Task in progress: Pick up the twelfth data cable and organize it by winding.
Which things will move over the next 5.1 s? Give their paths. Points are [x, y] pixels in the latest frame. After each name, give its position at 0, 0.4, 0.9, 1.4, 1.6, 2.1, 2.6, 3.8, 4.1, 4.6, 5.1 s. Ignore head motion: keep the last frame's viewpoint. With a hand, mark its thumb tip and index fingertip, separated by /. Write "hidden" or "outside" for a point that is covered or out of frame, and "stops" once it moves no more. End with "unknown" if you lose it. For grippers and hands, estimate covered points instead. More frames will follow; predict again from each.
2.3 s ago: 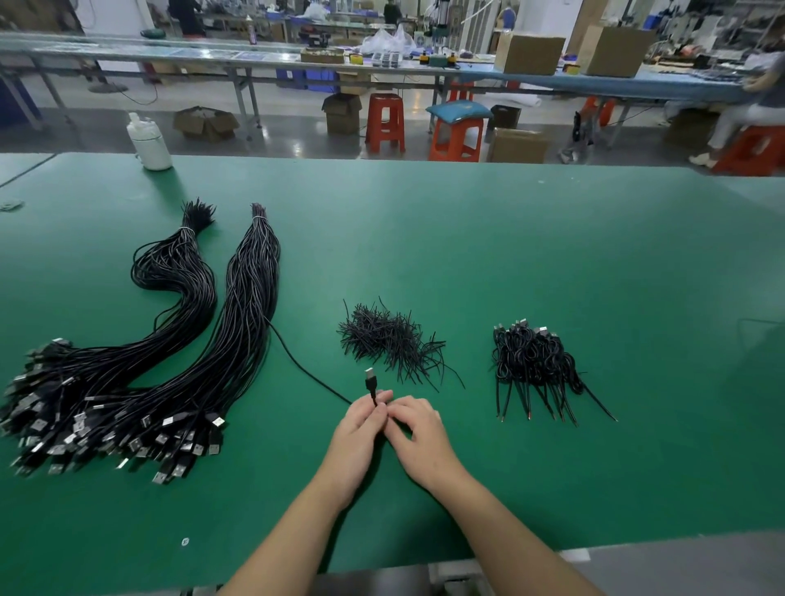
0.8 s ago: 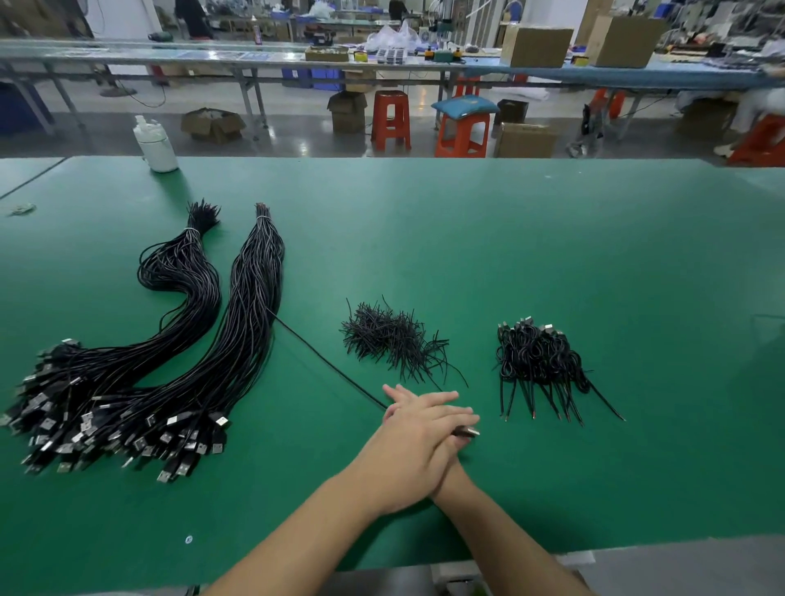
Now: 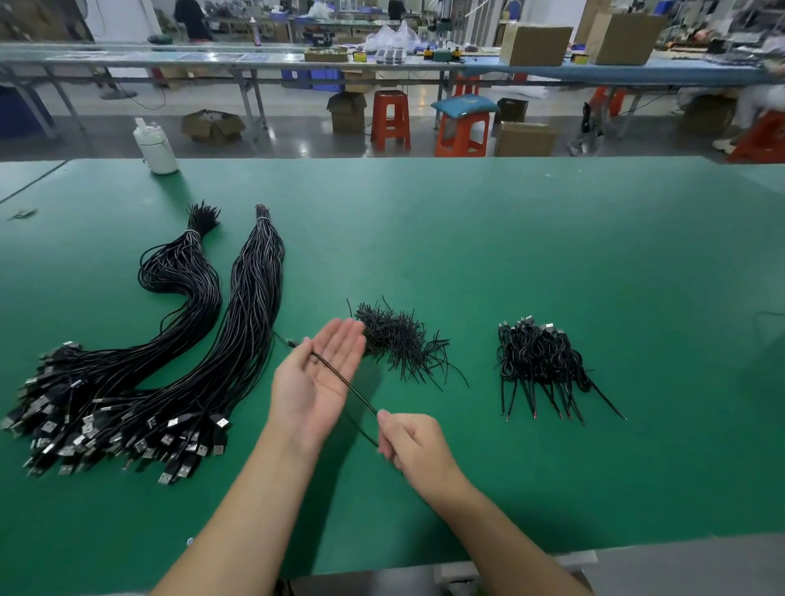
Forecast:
black USB cable: [365, 406] [385, 432] [353, 374] [339, 402] [338, 418] [345, 393] [372, 410] [370, 419] [380, 416] [378, 415] [384, 396]
left hand: [314, 338]/[345, 325] [377, 419]/[383, 459] [363, 379]/[374, 406] [308, 335]/[340, 333] [337, 356]/[361, 381] [323, 361]/[351, 366] [373, 423]/[368, 455] [386, 384]/[395, 409] [402, 389]/[422, 407] [396, 387]/[411, 413] [397, 393]/[388, 393]
right hand: [379, 411]/[383, 457] [370, 390]/[388, 429] [369, 380]/[360, 385] [350, 410]/[365, 450] [358, 407]/[401, 432] [364, 411]/[373, 444] [394, 389]/[395, 417] [356, 439]/[371, 425] [366, 430]/[374, 417] [365, 431]/[377, 420] [393, 417]/[392, 414]

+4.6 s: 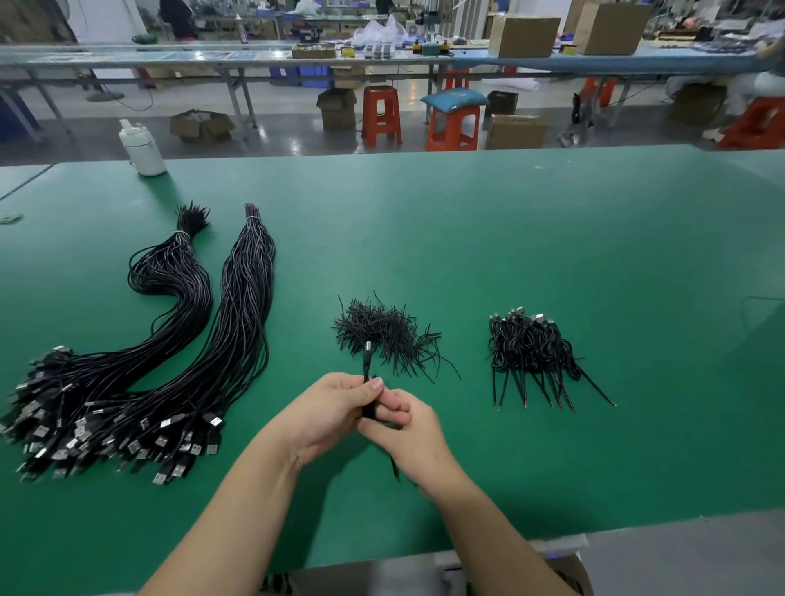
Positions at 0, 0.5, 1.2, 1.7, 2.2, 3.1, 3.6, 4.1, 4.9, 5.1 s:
black USB cable: [369, 408] [375, 390] [381, 386] [426, 372] [421, 373] [411, 379] [406, 381] [407, 382] [414, 387] [411, 389]
black twist tie: hidden hidden hidden hidden hidden [371, 378] [370, 378] [397, 389] stops
left hand: [386, 380]/[401, 405] [388, 386]/[380, 387] [396, 384]/[385, 394] [398, 364]/[388, 370] [382, 364]/[374, 371] [357, 374]/[361, 381] [359, 375]/[360, 380] [394, 389]/[399, 390] [397, 397]/[409, 396] [396, 402]/[409, 402]
right hand: [356, 424]/[369, 414] [385, 410]/[384, 407] [383, 409]/[381, 422] [421, 383]/[422, 405] [418, 385]/[419, 408] [410, 389]/[417, 414] [408, 393]/[414, 415] [409, 392]/[405, 409] [412, 392]/[398, 396] [411, 397]/[397, 407]

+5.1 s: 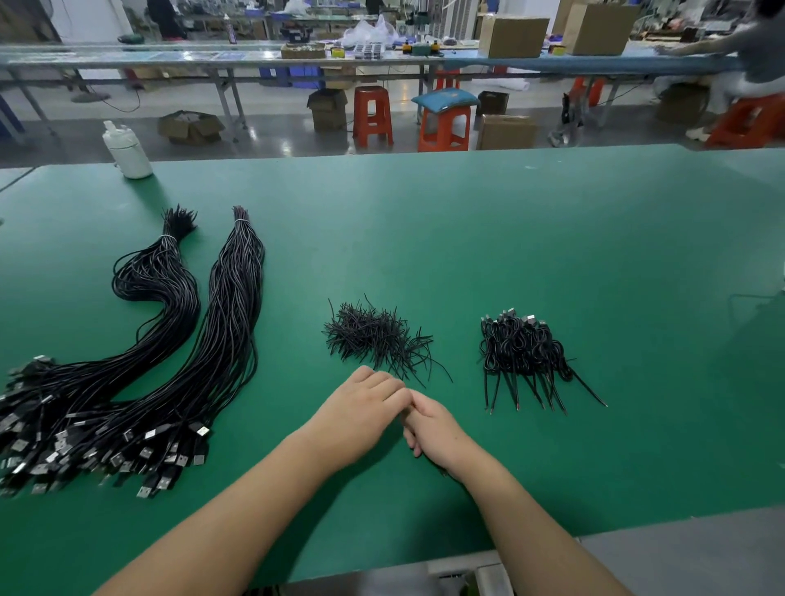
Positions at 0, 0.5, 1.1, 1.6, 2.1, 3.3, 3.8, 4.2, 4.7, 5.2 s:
black USB cable: [402, 395] [394, 402] [374, 423] [370, 427] [366, 430] [394, 418] [405, 414] [412, 406] [419, 389] [414, 402]
black twist tie: [393, 396] [396, 396] [382, 406] [378, 414] [380, 422] [392, 412] [400, 407] [408, 400] [416, 396] [407, 397]
left hand: [386, 409]/[399, 407] [386, 388]/[394, 392] [377, 406]/[381, 412] [381, 396]/[369, 423] [378, 421]/[374, 423] [379, 402]/[381, 407] [390, 399]/[389, 404] [396, 397]/[397, 404] [398, 400]/[408, 399] [396, 389]/[396, 393]
right hand: [402, 403]/[388, 413] [395, 402]/[392, 419] [384, 415]/[381, 414] [383, 422]/[384, 427] [377, 425]/[378, 422] [400, 406]/[390, 400] [396, 410]/[399, 377] [408, 410]/[399, 389] [416, 400]/[412, 409] [407, 410]/[404, 392]

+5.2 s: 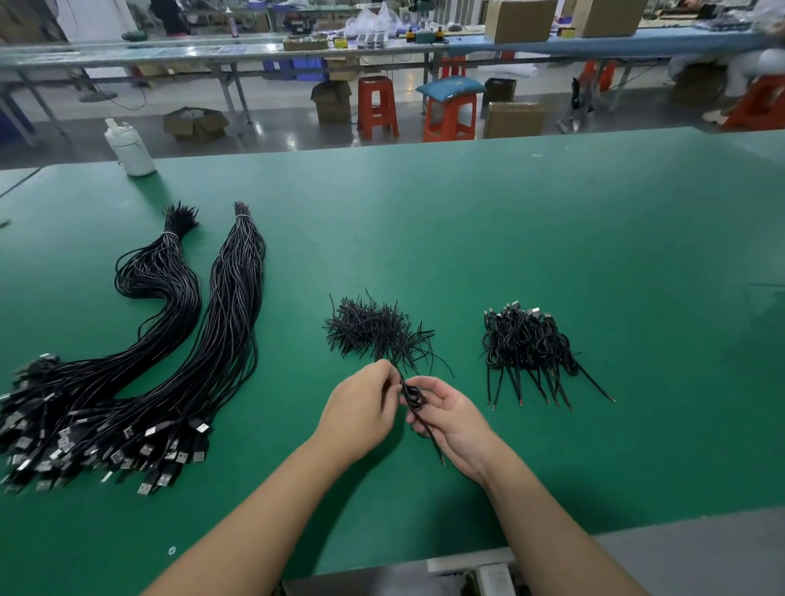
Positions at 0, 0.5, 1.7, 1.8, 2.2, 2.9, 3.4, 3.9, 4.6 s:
black USB cable: [413, 398] [416, 421] [409, 393] [410, 398] [408, 414] [405, 406] [407, 405] [485, 367] hidden
left hand: [395, 385]/[394, 389] [387, 413]/[403, 405] [395, 393]/[396, 394] [399, 398]/[401, 400] [384, 415]/[399, 407] [400, 398]/[385, 369] [318, 400]/[316, 388] [313, 408]/[313, 401] [313, 409]/[312, 402]
right hand: [407, 407]/[404, 387] [406, 390]/[405, 392] [409, 395]/[401, 395] [411, 391]/[406, 406] [409, 391]/[418, 413] [404, 405]/[394, 407] [404, 400]/[399, 404] [472, 349]/[478, 356] [427, 350]/[424, 357]

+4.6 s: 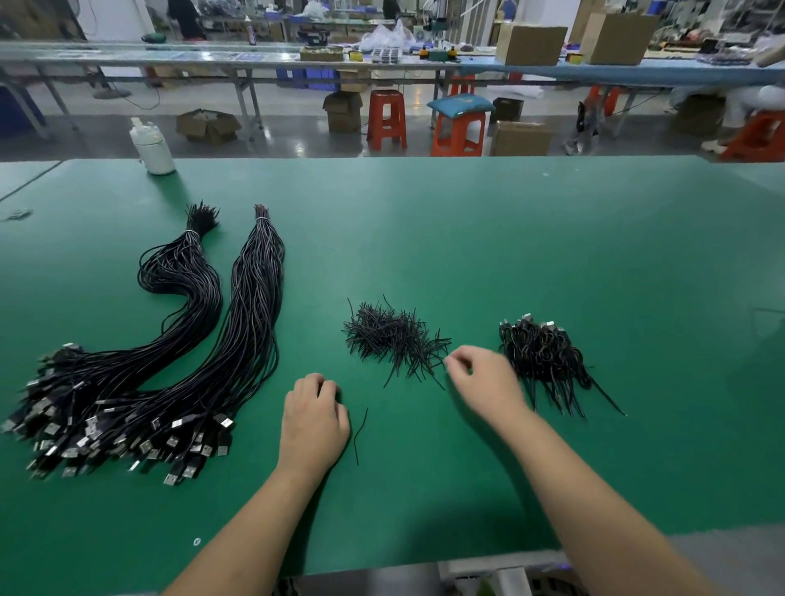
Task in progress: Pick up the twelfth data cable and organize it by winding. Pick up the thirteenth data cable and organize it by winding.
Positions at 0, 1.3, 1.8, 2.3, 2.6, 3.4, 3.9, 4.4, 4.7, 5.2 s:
black USB cable: hidden [305, 382] [309, 362] [326, 396] [365, 439] [351, 377] [355, 402] [337, 369] [350, 383] [353, 338]
left hand: [333, 409]/[332, 403] [307, 383]/[319, 391] [369, 378]/[339, 403] [390, 404]/[381, 427] [374, 374]/[388, 368] [324, 306]/[370, 307] [364, 389]/[351, 421] [353, 334]/[378, 362] [348, 396]/[339, 419] [328, 328]/[351, 335]
right hand: [449, 357]/[444, 364] [413, 397]/[411, 398] [416, 393]/[406, 390] [412, 372]/[394, 387] [389, 386]/[371, 414] [365, 390]/[363, 424] [367, 374]/[368, 397] [362, 395]/[358, 414] [371, 376]/[371, 399] [398, 366]/[393, 383]

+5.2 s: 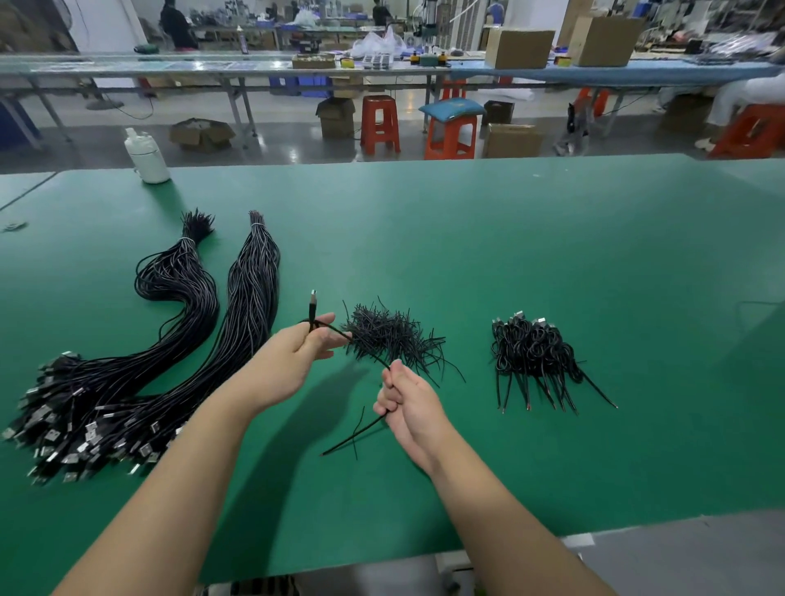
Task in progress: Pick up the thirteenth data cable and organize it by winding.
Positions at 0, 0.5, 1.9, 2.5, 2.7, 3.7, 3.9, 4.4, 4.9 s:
black USB cable: [347, 338] [316, 352] [363, 374] [371, 389] [369, 387] [394, 396] [397, 392] [397, 389] [403, 414]
black twist tie: [356, 433] [356, 433] [356, 433] [356, 433] [356, 433] [377, 402] [392, 405] [392, 401] hidden
left hand: [322, 329]/[345, 335] [305, 275]/[331, 293] [370, 343]/[386, 368] [374, 360]/[367, 371] [372, 358]/[360, 373] [367, 397]/[366, 407] [383, 394]/[391, 411] [381, 402]/[387, 403] [383, 411]/[398, 410]
right hand: [392, 364]/[387, 381] [356, 348]/[353, 374] [360, 385]/[376, 369] [369, 397]/[363, 399] [363, 397]/[364, 412] [397, 404]/[396, 421] [401, 403]/[393, 413] [403, 399]/[388, 401] [401, 404]/[393, 423]

